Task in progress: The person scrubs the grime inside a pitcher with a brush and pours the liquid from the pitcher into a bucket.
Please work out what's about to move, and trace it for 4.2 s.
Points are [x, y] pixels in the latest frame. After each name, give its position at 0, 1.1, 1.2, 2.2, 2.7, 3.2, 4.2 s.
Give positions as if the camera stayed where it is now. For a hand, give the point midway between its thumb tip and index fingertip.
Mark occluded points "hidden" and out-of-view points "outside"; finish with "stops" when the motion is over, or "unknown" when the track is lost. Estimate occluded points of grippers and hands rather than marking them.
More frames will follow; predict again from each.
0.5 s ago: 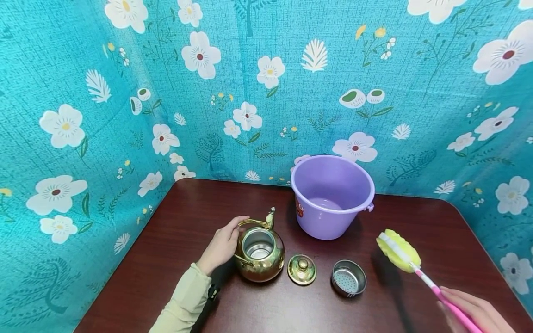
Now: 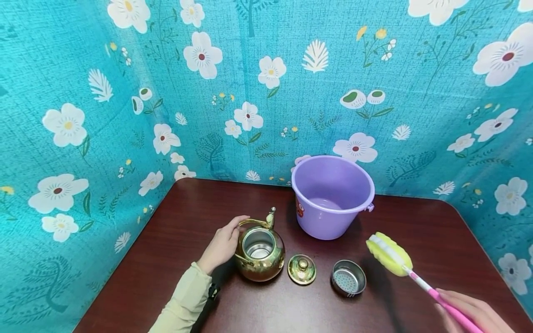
yellow sponge brush with pink handle: [419, 280] [385, 273] [381, 271] [345, 263] [327, 261] [311, 259] [294, 250]
right hand: [440, 299] [403, 292] [400, 290] [361, 277] [342, 275] [326, 270] [306, 256]

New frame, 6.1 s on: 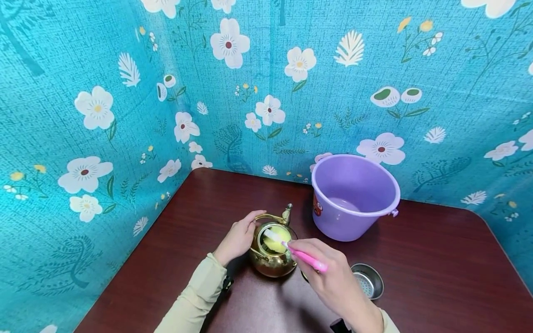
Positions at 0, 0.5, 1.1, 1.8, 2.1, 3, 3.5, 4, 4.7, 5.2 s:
yellow sponge brush with pink handle: [292, 251] [293, 254] [299, 250] [303, 239] [303, 233] [296, 219] [288, 212] [279, 207] [270, 210] [265, 213]
right hand: [295, 251] [298, 256] [304, 258] [313, 241] [312, 230] [303, 212] [293, 204] [282, 204] [270, 212] [267, 219]

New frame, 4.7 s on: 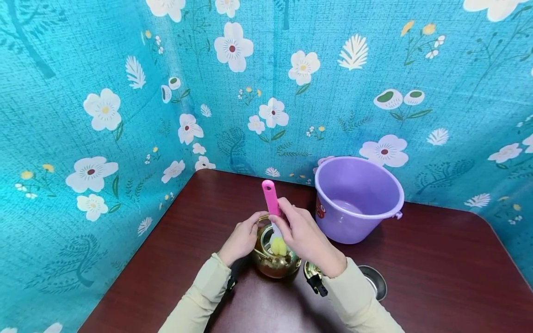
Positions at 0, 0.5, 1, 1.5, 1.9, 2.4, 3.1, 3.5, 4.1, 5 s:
yellow sponge brush with pink handle: [275, 215] [270, 217] [274, 230] [284, 238] [288, 235] [294, 231] [299, 224] [298, 221] [292, 215] [283, 215]
right hand: [276, 216] [272, 224] [276, 233] [285, 240] [291, 237] [297, 232] [306, 222] [306, 218] [297, 213] [285, 214]

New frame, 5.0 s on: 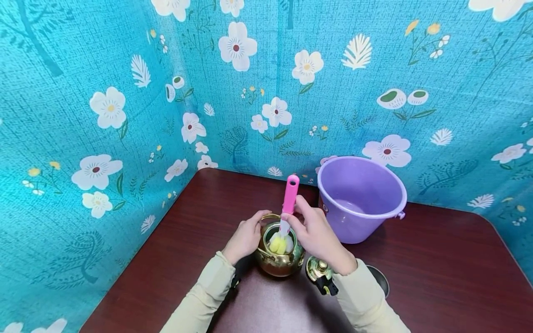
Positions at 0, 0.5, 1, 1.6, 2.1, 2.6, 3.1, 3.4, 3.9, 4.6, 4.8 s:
yellow sponge brush with pink handle: [286, 214] [284, 216] [281, 218] [280, 223] [282, 226] [287, 224] [292, 219] stops
right hand: [288, 213] [285, 219] [283, 222] [282, 227] [284, 229] [288, 227] [295, 221] [297, 219] [298, 218] [294, 222] [294, 223]

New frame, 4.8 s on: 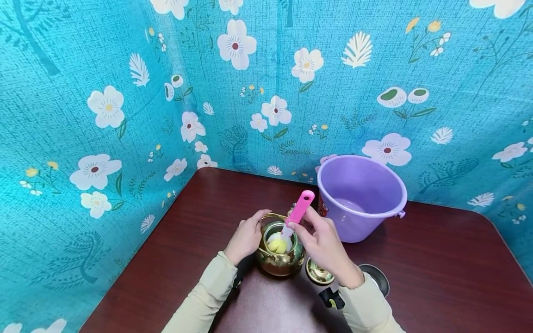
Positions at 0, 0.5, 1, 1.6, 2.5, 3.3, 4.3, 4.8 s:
yellow sponge brush with pink handle: [291, 221] [291, 224] [291, 228] [287, 234] [289, 239] [291, 237] stops
right hand: [294, 223] [294, 226] [294, 231] [289, 236] [290, 240] [293, 239] stops

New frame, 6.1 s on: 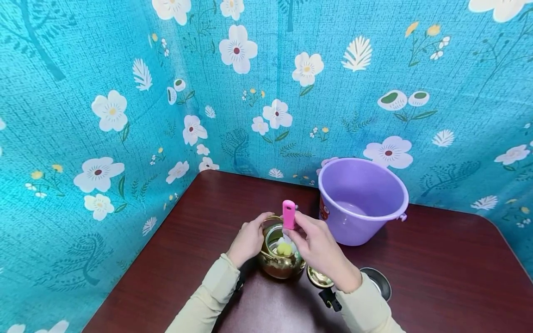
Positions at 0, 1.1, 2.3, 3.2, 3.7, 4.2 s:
right hand: [288, 228] [287, 234] [286, 239] stops

